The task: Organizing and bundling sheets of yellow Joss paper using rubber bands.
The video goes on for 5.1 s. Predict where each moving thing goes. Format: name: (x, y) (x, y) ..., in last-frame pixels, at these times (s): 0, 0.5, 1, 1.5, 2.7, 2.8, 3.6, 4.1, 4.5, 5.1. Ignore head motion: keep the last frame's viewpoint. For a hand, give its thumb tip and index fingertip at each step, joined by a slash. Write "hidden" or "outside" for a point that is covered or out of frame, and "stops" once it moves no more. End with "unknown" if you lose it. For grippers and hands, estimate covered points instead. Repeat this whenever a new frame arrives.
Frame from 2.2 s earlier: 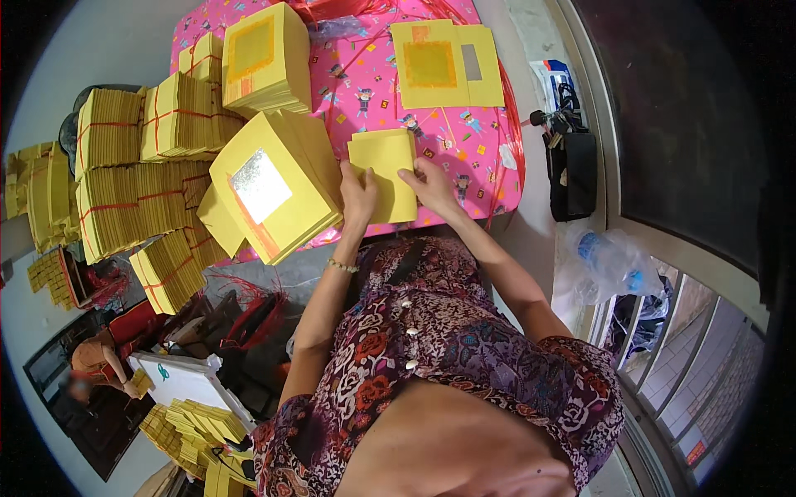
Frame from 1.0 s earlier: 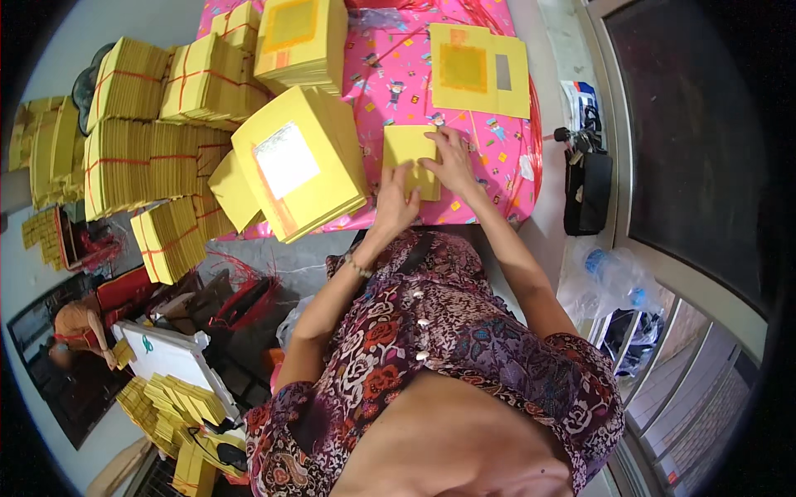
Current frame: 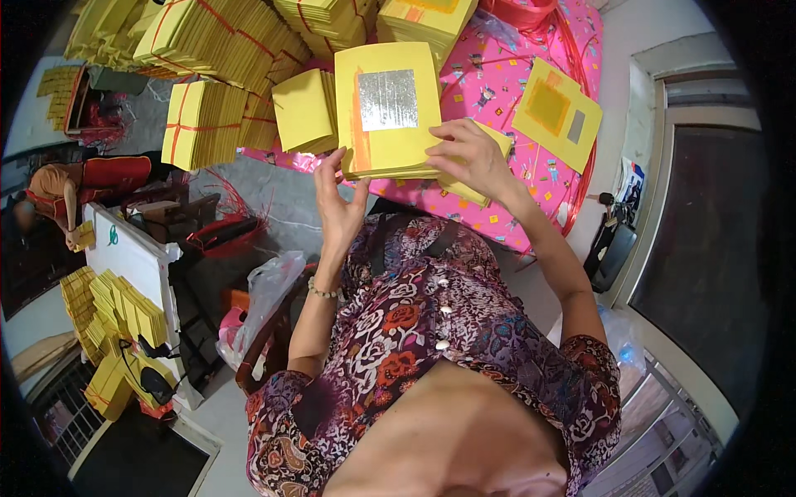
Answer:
batch of silver-foil yellow joss paper: (388, 106) (388, 104) (388, 104) (388, 103) (402, 75) (429, 80) (433, 134) (436, 127) (437, 122) (453, 124)
left hand: (367, 177)/(344, 151) (366, 174)/(352, 152) (367, 172)/(354, 152) (367, 173)/(353, 152) (364, 128)/(376, 108) (373, 137)/(385, 115) (410, 137)/(401, 99) (417, 111)/(423, 102) (423, 106)/(428, 100) (430, 129)/(423, 93)
right hand: (436, 165)/(435, 151) (435, 148)/(437, 147) (437, 148)/(437, 148) (433, 148)/(435, 147) (434, 122)/(444, 80) (432, 121)/(441, 76) (439, 141)/(439, 108) (449, 114)/(443, 102) (453, 111)/(445, 102) (459, 133)/(463, 105)

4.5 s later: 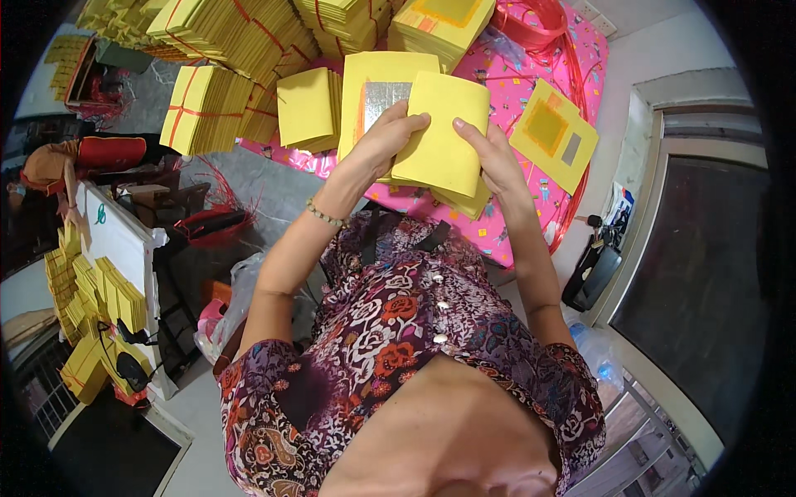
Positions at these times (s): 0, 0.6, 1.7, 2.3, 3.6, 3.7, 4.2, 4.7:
batch of silver-foil yellow joss paper: (442, 132) (458, 134) (486, 177) (486, 204) (462, 222) (458, 226) (480, 160) (447, 171)
left hand: (429, 115)/(433, 110) (434, 137)/(431, 102) (464, 161)/(465, 136) (469, 183)/(476, 165) (441, 204)/(445, 188) (441, 208)/(445, 192) (465, 141)/(466, 132) (432, 155)/(431, 144)
right hand: (456, 123)/(449, 114) (461, 144)/(467, 118) (511, 157)/(504, 145) (507, 198)/(495, 193) (492, 205)/(493, 192) (483, 212)/(486, 198) (475, 174)/(488, 169) (466, 181)/(479, 173)

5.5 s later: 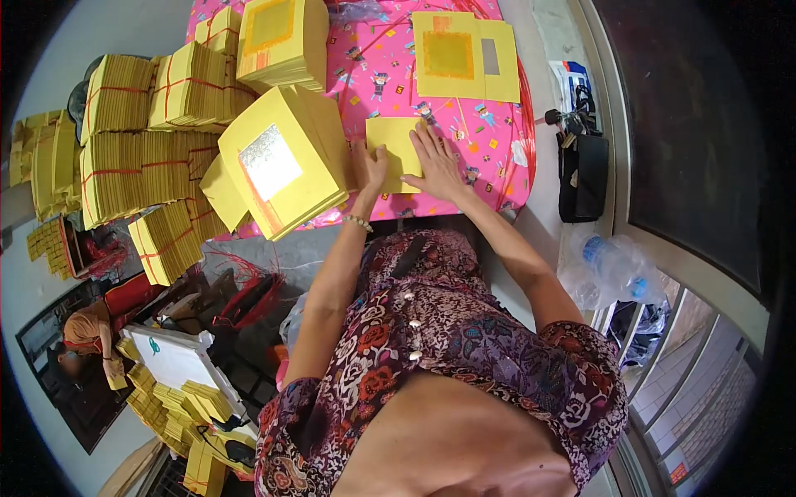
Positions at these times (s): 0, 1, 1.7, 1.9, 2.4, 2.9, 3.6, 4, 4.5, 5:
batch of silver-foil yellow joss paper: (394, 154) (366, 179) stops
left hand: (383, 146)/(366, 139) (395, 207)/(397, 188) (302, 223)/(282, 214) (301, 223)/(283, 214) (304, 219)/(282, 212) (304, 219)/(280, 211) (304, 220)/(280, 212) (300, 218)/(280, 207) (280, 204)/(279, 200) (282, 204)/(280, 199)
right hand: (403, 176)/(415, 131) (392, 162)/(391, 121) (361, 180)/(345, 160) (360, 177)/(354, 164) (354, 169)/(354, 165) (353, 168)/(354, 164) (353, 167)/(354, 164) (352, 166)/(353, 163) (369, 183)/(369, 163) (370, 181)/(368, 165)

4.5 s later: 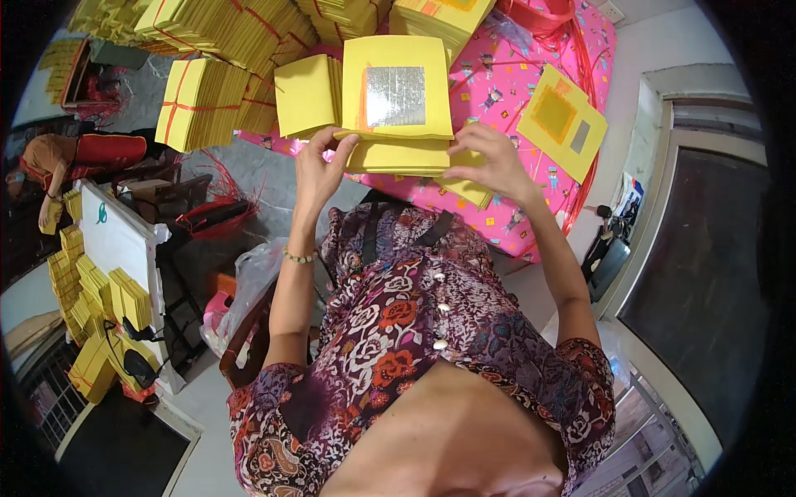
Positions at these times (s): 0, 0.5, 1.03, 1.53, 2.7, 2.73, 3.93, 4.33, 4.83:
left hand: (354, 137)/(350, 133) (356, 138)/(351, 133) (367, 160)/(355, 138) (366, 162)/(355, 140) (356, 143)/(353, 139) stops
right hand: (451, 170)/(461, 154) (450, 169)/(456, 155) (449, 147)/(454, 142) (450, 152)/(454, 146) (442, 167)/(447, 150) (442, 167)/(447, 151) (443, 171)/(456, 152) (445, 171)/(454, 157) (446, 144)/(452, 136)

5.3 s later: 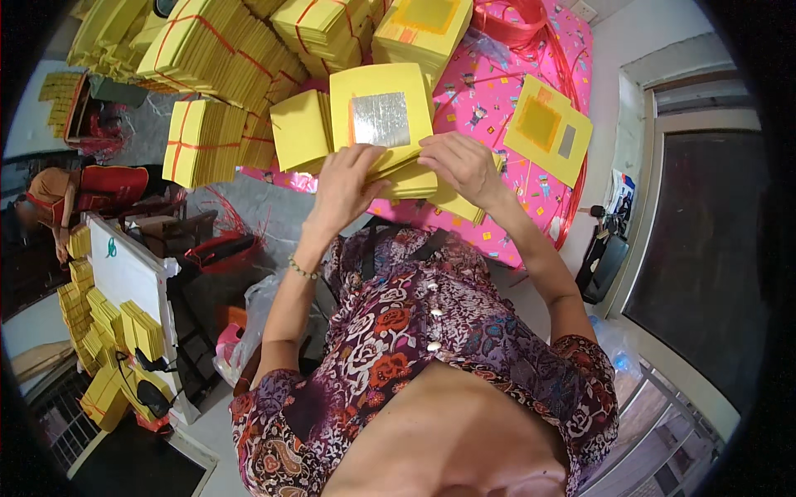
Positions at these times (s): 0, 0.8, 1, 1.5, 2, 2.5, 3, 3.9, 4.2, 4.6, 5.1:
batch of silver-foil yellow joss paper: (381, 118) (374, 117) (373, 130) (395, 139) (442, 165) (438, 148) (441, 144) (420, 136) (420, 135) (445, 137) (461, 144)
left hand: (383, 183)/(382, 159) (325, 154)/(313, 135) (323, 152)/(302, 133) (344, 162)/(333, 122) (428, 172)/(427, 135) (430, 146)/(416, 114) (422, 126)/(428, 109) (402, 149)/(388, 115) (405, 145)/(394, 116) (436, 121)/(437, 104) (459, 123)/(460, 119)
right hand: (425, 162)/(431, 151) (435, 111)/(440, 87) (436, 119)/(435, 101) (490, 93)/(462, 86) (436, 137)/(420, 127) (455, 135)/(450, 115) (458, 131)/(449, 119) (431, 139)/(446, 91) (429, 138)/(434, 93) (458, 130)/(457, 114) (479, 134)/(469, 129)

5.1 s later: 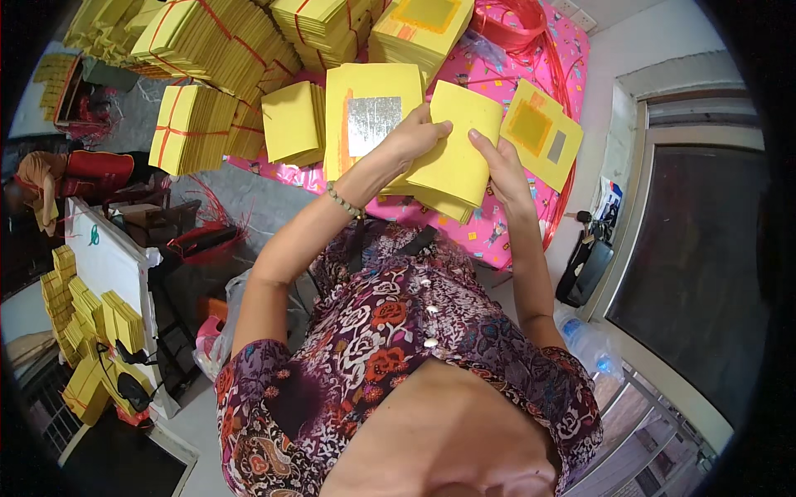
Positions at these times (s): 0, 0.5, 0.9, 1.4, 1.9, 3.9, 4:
batch of silver-foil yellow joss paper: (454, 143) (461, 143) (475, 158) (482, 181) (474, 189) (450, 184) (450, 180)
left hand: (454, 122)/(454, 118) (458, 126)/(457, 116) (461, 150)/(461, 131) (468, 171)/(470, 145) (462, 176)/(463, 160) (440, 175)/(433, 160) (441, 170)/(435, 153)
right hand: (473, 134)/(463, 128) (480, 135)/(468, 129) (488, 156)/(482, 140) (507, 170)/(503, 157) (514, 166)/(505, 157) (486, 170)/(475, 172) (484, 166)/(474, 170)

